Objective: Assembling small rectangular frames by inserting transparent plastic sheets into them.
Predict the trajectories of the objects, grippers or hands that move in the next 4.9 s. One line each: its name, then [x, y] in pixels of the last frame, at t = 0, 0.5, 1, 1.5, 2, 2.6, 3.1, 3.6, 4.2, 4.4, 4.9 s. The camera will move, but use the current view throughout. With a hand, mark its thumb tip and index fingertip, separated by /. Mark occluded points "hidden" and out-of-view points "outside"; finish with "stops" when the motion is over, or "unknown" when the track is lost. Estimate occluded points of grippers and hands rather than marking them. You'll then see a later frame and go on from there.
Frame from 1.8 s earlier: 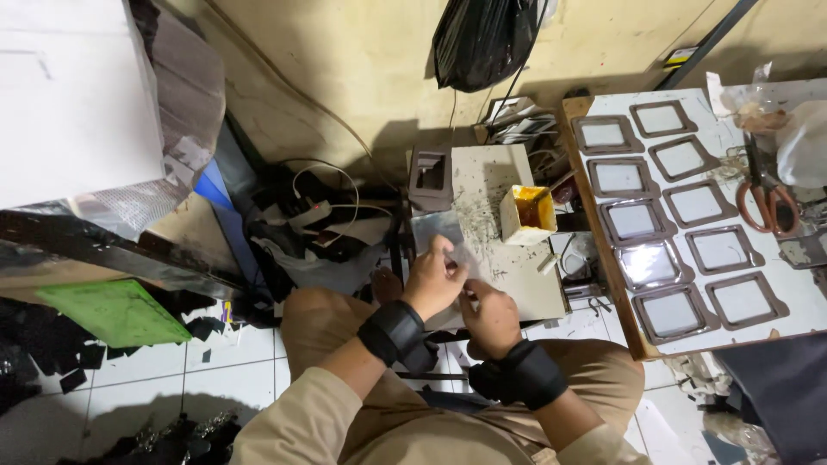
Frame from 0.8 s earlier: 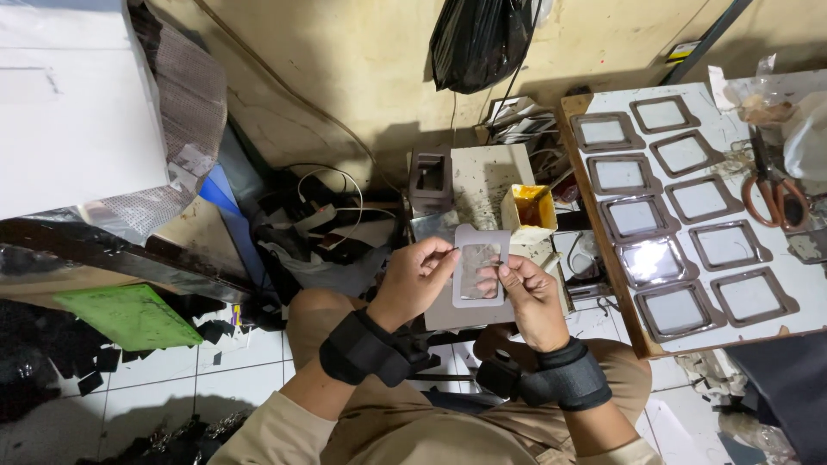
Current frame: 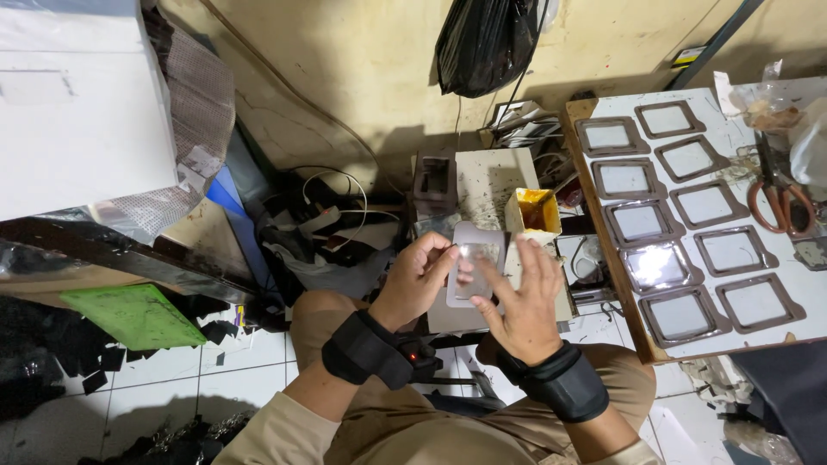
brown frame with clear plastic window: [474, 267] [479, 261] [477, 269] [476, 264] [477, 263] [477, 264] [477, 266] [478, 264] [478, 264] [475, 264] [473, 247]
left hand: [466, 251]/[466, 257] [462, 251]/[460, 256] [468, 253]/[466, 259] [463, 248]/[461, 252] [459, 245]/[456, 249] [458, 247]/[456, 248] [464, 251]/[461, 253] [457, 249]/[459, 250] [466, 250]/[464, 250] [464, 249]/[462, 247] [469, 251]/[454, 239]
right hand: [470, 297]/[475, 260] [465, 300]/[469, 262] [481, 291]/[491, 252] [483, 307]/[488, 267] [474, 316]/[475, 274] [479, 308]/[478, 269] [480, 303]/[483, 266] [492, 290]/[536, 239] [476, 300]/[482, 264] [475, 294]/[476, 258] [499, 275]/[526, 244]

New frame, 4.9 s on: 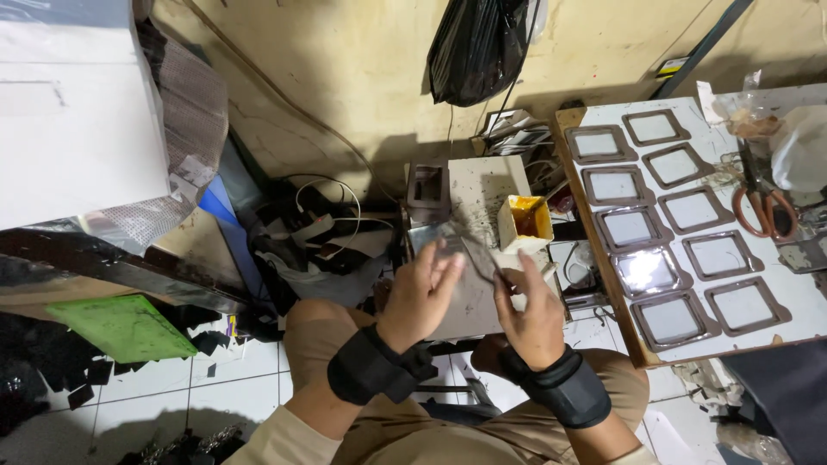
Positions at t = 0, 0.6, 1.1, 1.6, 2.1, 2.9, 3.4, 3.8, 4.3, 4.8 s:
brown frame with clear plastic window: [470, 253] [477, 262] [471, 264] [482, 267] [479, 264] [479, 266] [480, 265] [480, 263] [484, 264] [489, 267]
left hand: [467, 257]/[451, 244] [468, 257]/[466, 257] [464, 263]/[465, 259] [466, 265]/[468, 261] [467, 265]/[467, 258] [467, 270]/[468, 263] stops
right hand: [496, 280]/[523, 250] [469, 304]/[471, 266] [473, 307]/[479, 272] [479, 310]/[486, 275] [483, 307]/[494, 271] [478, 307]/[483, 274] [486, 314]/[504, 278] [478, 308]/[481, 277] [479, 306]/[484, 273] [487, 306]/[496, 272]

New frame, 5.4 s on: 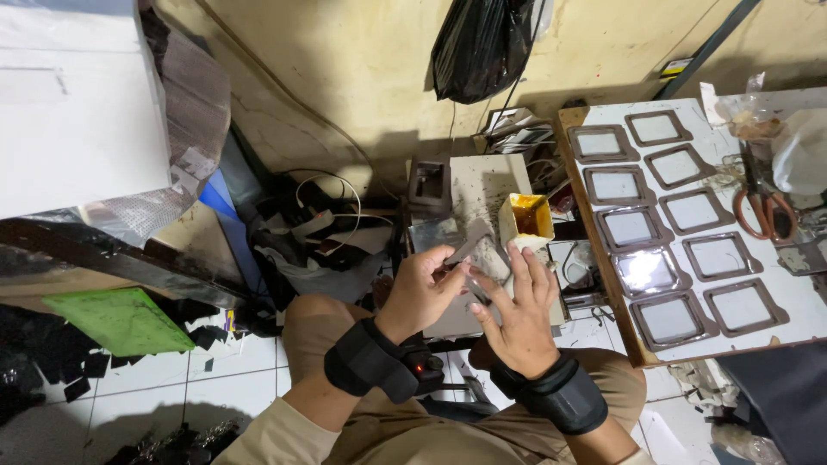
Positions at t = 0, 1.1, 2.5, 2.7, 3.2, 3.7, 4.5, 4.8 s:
brown frame with clear plastic window: [479, 262] [480, 263] [513, 294] [548, 304] [746, 319] [751, 317] [736, 314] [735, 303]
left hand: [470, 270]/[467, 267] [470, 269]/[474, 262] [489, 284]/[496, 257] [524, 301]/[529, 261] [569, 328]/[576, 287] [565, 333]/[569, 301] [539, 313]/[545, 286] [473, 243]/[480, 231]
right hand: [469, 306]/[473, 274] [474, 301]/[477, 271] [522, 299]/[528, 280] [561, 313]/[567, 299] [760, 328]/[794, 321] [766, 327]/[806, 325] [746, 321]/[787, 319] [687, 289]/[697, 286]

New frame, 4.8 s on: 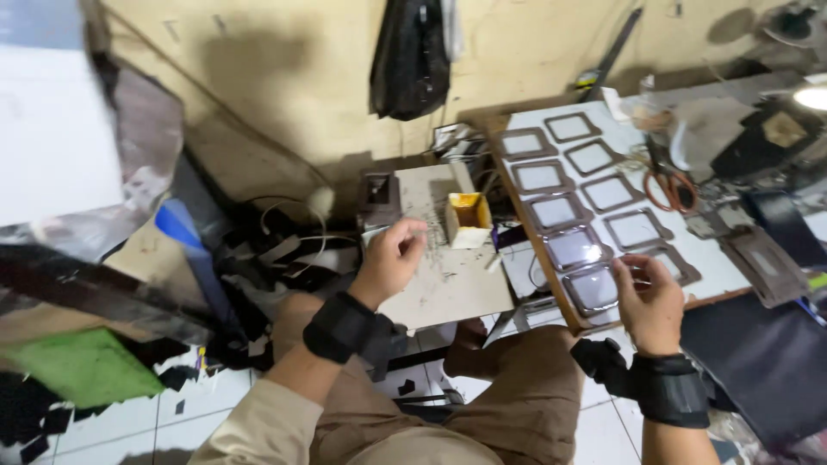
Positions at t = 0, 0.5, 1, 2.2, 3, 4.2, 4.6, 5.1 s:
brown rectangular open frame: [377, 191] [377, 191] [379, 198] [385, 200] [422, 245] [418, 298] stops
small white glue applicator stick: [492, 262] hidden hidden [498, 267] [493, 238] [476, 222] [477, 224] [473, 233]
left hand: [422, 241]/[427, 229] [360, 223]/[359, 216] [371, 227]/[369, 214] [377, 224]/[376, 217] [413, 269]/[411, 268] [408, 316]/[411, 302] [403, 307]/[402, 284] [403, 301]/[403, 277]
right hand: [613, 264]/[622, 261] [474, 272]/[477, 266] [483, 287]/[484, 282] [498, 288]/[491, 273] [497, 246]/[499, 238] [482, 221]/[484, 215] [480, 226]/[480, 219] [481, 228]/[479, 220]

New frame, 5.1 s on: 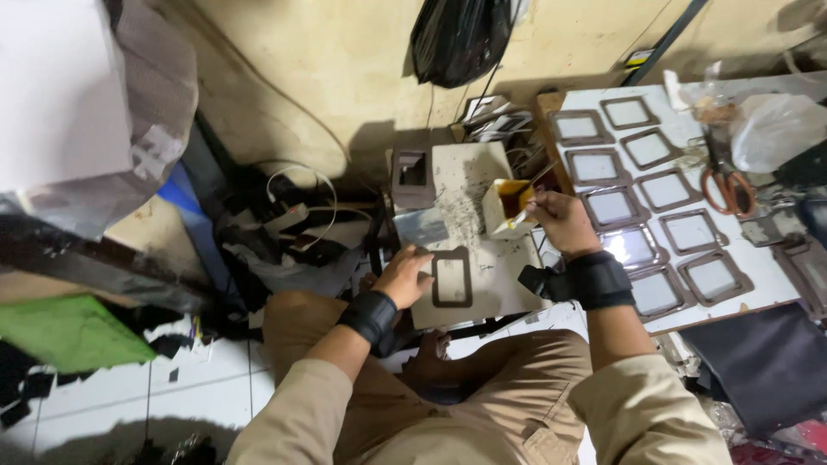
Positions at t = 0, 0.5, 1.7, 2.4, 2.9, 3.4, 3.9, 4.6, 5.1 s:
small white glue applicator stick: [519, 217] [452, 254] [446, 257] [450, 270] [449, 285] [461, 276] [451, 284] [451, 290] [465, 297]
left hand: [431, 282]/[432, 257] [435, 280]/[435, 253] [435, 292]/[435, 253] [436, 301]/[433, 250] [436, 302]/[434, 248] [434, 293]/[451, 251] [435, 287]/[445, 255] [433, 290]/[431, 280] [433, 290]/[433, 276]
right hand: [529, 213]/[527, 203] [459, 248]/[459, 242] [454, 254]/[452, 248] [452, 274]/[447, 267] [448, 287]/[447, 279] [467, 278]/[463, 268] [454, 286]/[453, 277] [455, 291]/[450, 284] [467, 298]/[462, 295]

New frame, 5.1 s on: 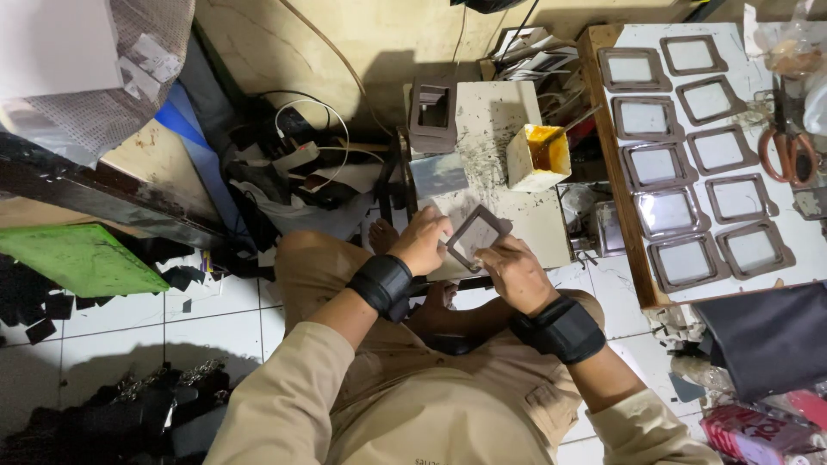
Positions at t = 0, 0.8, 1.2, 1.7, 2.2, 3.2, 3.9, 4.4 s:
small white glue applicator stick: [479, 260] [552, 167] [543, 164] [554, 168] [465, 212] [462, 221] [476, 245] [483, 248]
left hand: [445, 248]/[446, 234] [447, 254]/[448, 257] [458, 259]/[459, 256] [442, 230]/[438, 226] [452, 237]/[446, 219] [452, 242]/[447, 221] [460, 263]/[446, 219] [468, 268]/[446, 215]
right hand: [482, 262]/[476, 258] [563, 168]/[567, 160] [547, 164]/[550, 157] [566, 164]/[567, 152] [476, 214]/[474, 205] [472, 222]/[469, 215] [478, 246]/[474, 239] [491, 246]/[482, 240]

